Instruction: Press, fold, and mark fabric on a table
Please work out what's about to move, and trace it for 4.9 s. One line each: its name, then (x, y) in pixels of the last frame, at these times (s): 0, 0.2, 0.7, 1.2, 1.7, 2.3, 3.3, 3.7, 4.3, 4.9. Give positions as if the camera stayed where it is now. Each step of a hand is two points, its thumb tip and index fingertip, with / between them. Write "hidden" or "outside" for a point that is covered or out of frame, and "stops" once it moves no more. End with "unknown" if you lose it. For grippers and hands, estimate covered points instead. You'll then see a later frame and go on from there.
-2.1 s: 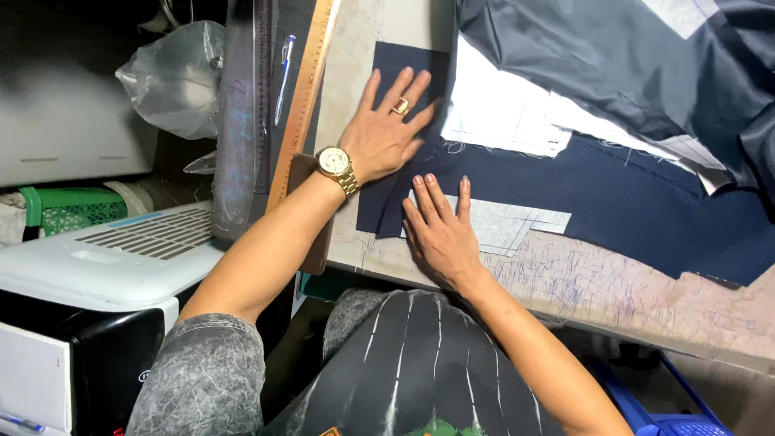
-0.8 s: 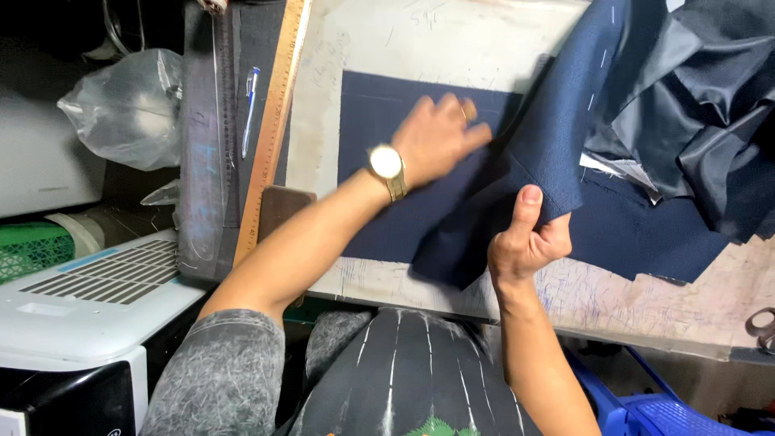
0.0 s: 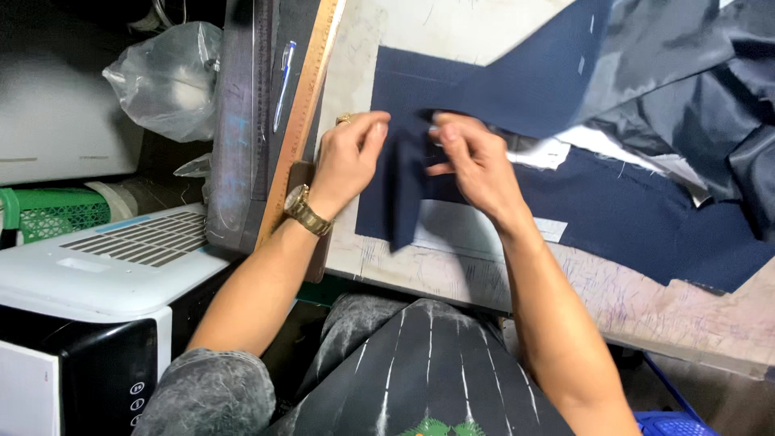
navy jacket panel with grey lining: (593, 145) (585, 155) (610, 155) (668, 189) (689, 171) (664, 144) stops
brown rectangular pressing block: (305, 206) (305, 206) (305, 206) (305, 206) (305, 206) (305, 206) (305, 206) (322, 204) (350, 129) (396, 216)
left hand: (381, 125)/(393, 118) (391, 131)/(394, 131) (391, 206)/(381, 181) (429, 190)/(437, 171) (396, 183)/(409, 173) (390, 200)/(410, 190) (353, 160)/(351, 129) (338, 222)/(326, 179) (366, 158)/(356, 122) (405, 242)/(392, 220)
right hand: (444, 128)/(431, 128) (462, 152)/(457, 143) (481, 266)/(481, 257) (576, 179)/(593, 164) (671, 169)/(681, 162) (435, 253)/(440, 243) (395, 234)/(405, 219) (403, 243)/(402, 234) (645, 272)/(632, 267) (635, 242)/(628, 241)

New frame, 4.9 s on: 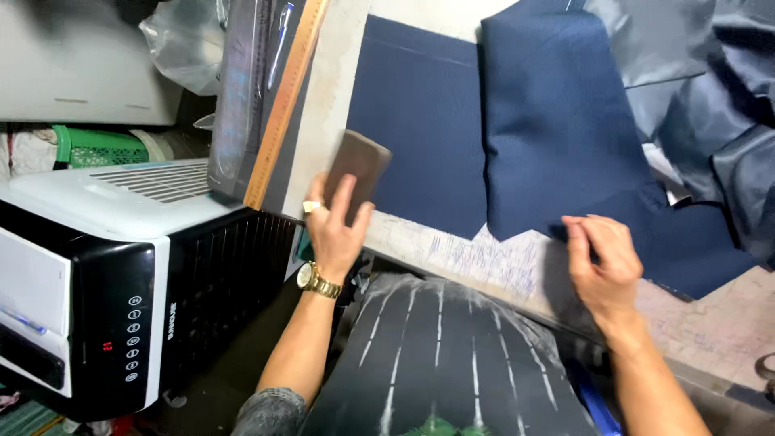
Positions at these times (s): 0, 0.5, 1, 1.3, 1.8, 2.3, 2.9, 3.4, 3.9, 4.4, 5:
brown rectangular pressing block: (356, 176) (353, 199) (379, 168) (385, 95) (220, 63) (196, 62) (197, 53) (201, 64) (206, 73) (270, 76) (423, 165)
steam iron with teal hose: hidden outside outside (622, 133) (402, 177) (371, 159) (358, 172) (375, 60) (377, 141) (363, 185) (566, 328)
left hand: (367, 203)/(353, 179) (351, 220)/(335, 199) (389, 205)/(375, 181) (393, 133)/(393, 97) (260, 110)/(235, 75) (235, 106)/(206, 73) (233, 99)/(205, 65) (228, 106)/(201, 75) (234, 114)/(206, 80) (286, 118)/(270, 81) (415, 189)/(419, 161)
right hand: (577, 224)/(571, 222) outside unknown

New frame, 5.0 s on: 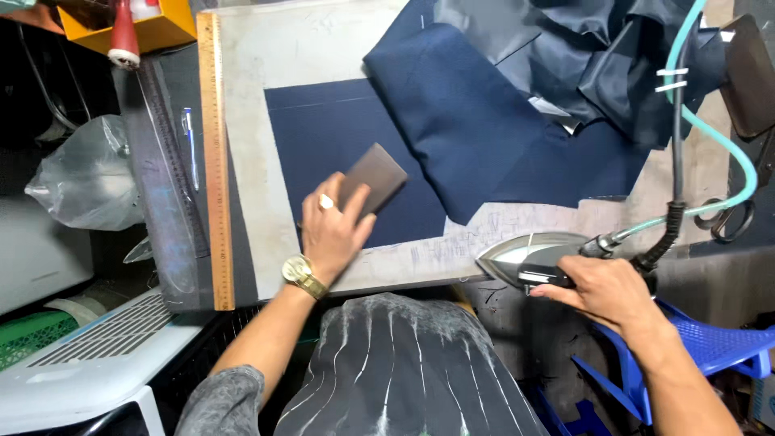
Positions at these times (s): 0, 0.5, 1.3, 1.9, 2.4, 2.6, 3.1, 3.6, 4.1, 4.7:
navy jacket panel with grey lining: (539, 97) (539, 97) (539, 97) (501, 96) (469, 135) (460, 138) (438, 137) (448, 125) (443, 130) (440, 138)
brown rectangular pressing block: (368, 185) (290, 55) (305, 40) (271, 37) stops
steam iron with teal hose: (551, 264) (573, 242) (582, 240) stops
left hand: (370, 210)/(362, 184) (301, 98)/(289, 64) (307, 78)/(306, 41) (334, 15)/(332, 19) (358, 113)/(360, 60) (358, 141)/(361, 74) (303, 72)/(304, 66) (313, 51)/(310, 49) (306, 66)/(300, 61) (311, 82)/(291, 89)
right hand: (535, 291)/(580, 281) (567, 245)/(588, 232) (515, 114)/(522, 104) (432, 140)/(435, 129) (337, 186)/(339, 170) (338, 198)/(342, 186) (421, 213)/(428, 207) (399, 172)/(419, 156) (403, 172)/(416, 157) (422, 201)/(440, 186)

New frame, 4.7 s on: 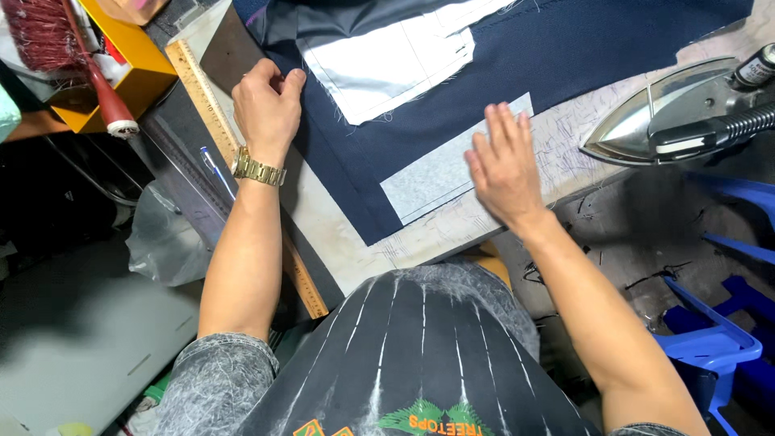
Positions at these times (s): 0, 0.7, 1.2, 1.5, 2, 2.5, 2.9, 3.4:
navy jacket panel with grey lining: (460, 67) (463, 63) (473, 52) stops
brown rectangular pressing block: (230, 55) (230, 55) (230, 55) (239, 51) (245, 145) (358, 218) stops
steam iron with teal hose: (676, 117) (676, 117) (676, 117) (676, 117) (676, 117) (676, 117) (717, 113) (706, 115)
left hand: (297, 73)/(281, 90) (392, 127)/(393, 117) (362, 93)/(364, 89) (266, 60)/(243, 8) (282, 181)/(240, 159) (401, 217)/(396, 202) (578, 104)/(566, 81) (510, 172)/(519, 153)
right hand: (465, 150)/(479, 125) (391, 224)/(400, 215) (394, 219)/(401, 210) (399, 221)/(399, 214) (429, 223)/(395, 206) (530, 214)/(515, 199) (714, 159)/(729, 115) (722, 135)/(726, 96)

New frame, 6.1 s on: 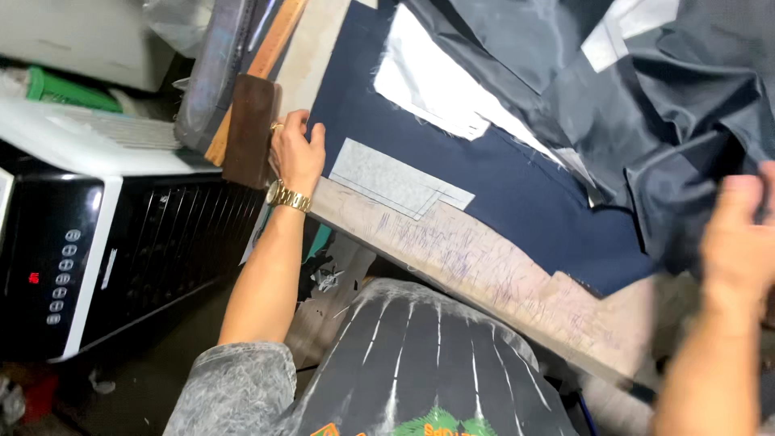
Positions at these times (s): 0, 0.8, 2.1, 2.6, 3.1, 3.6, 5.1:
navy jacket panel with grey lining: (545, 133) (580, 138) (583, 145) (585, 158) (569, 171) (599, 173) (609, 139)
left hand: (318, 129)/(304, 114) (350, 113)/(337, 101) (393, 179)/(400, 178) (408, 191)/(419, 192) (405, 191)/(407, 191) (361, 140)/(369, 135) (330, 119)/(335, 101)

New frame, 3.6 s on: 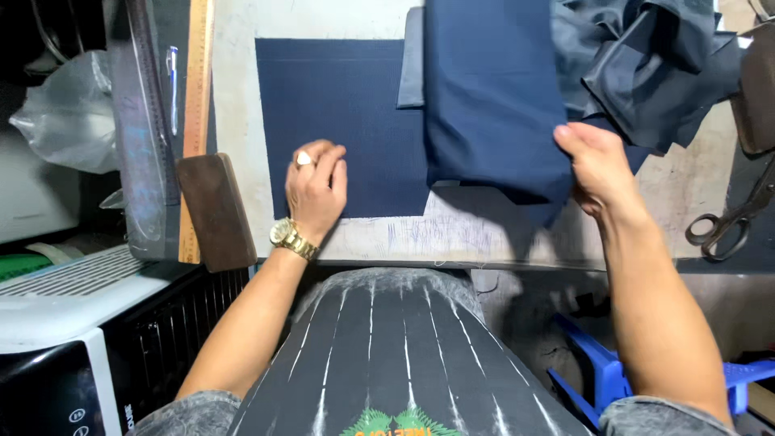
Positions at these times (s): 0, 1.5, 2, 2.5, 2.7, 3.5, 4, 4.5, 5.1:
navy jacket panel with grey lining: (563, 91) (560, 64) stops
pink tailor's chalk: hidden hidden outside outside (229, 20) (272, 156) (292, 160) (415, 125) (396, 243)
clear plastic ruler: (148, 97) (148, 97) (148, 97) (148, 97) (148, 97) (148, 97) (128, 57) (204, 137) (306, 244)
left hand: (340, 162)/(345, 154) (299, 157)/(296, 137) outside outside outside (163, 86)/(172, 100) (159, 113)/(139, 120) (197, 204)/(208, 202) (326, 246)/(320, 240)
right hand: (553, 127)/(550, 130) (556, 179)/(574, 166) (570, 200)/(589, 195) (569, 256)/(578, 257) (567, 245)/(573, 247) (279, 153)/(276, 142) (282, 170)/(285, 141) (399, 126)/(399, 135) (398, 250)/(399, 249)

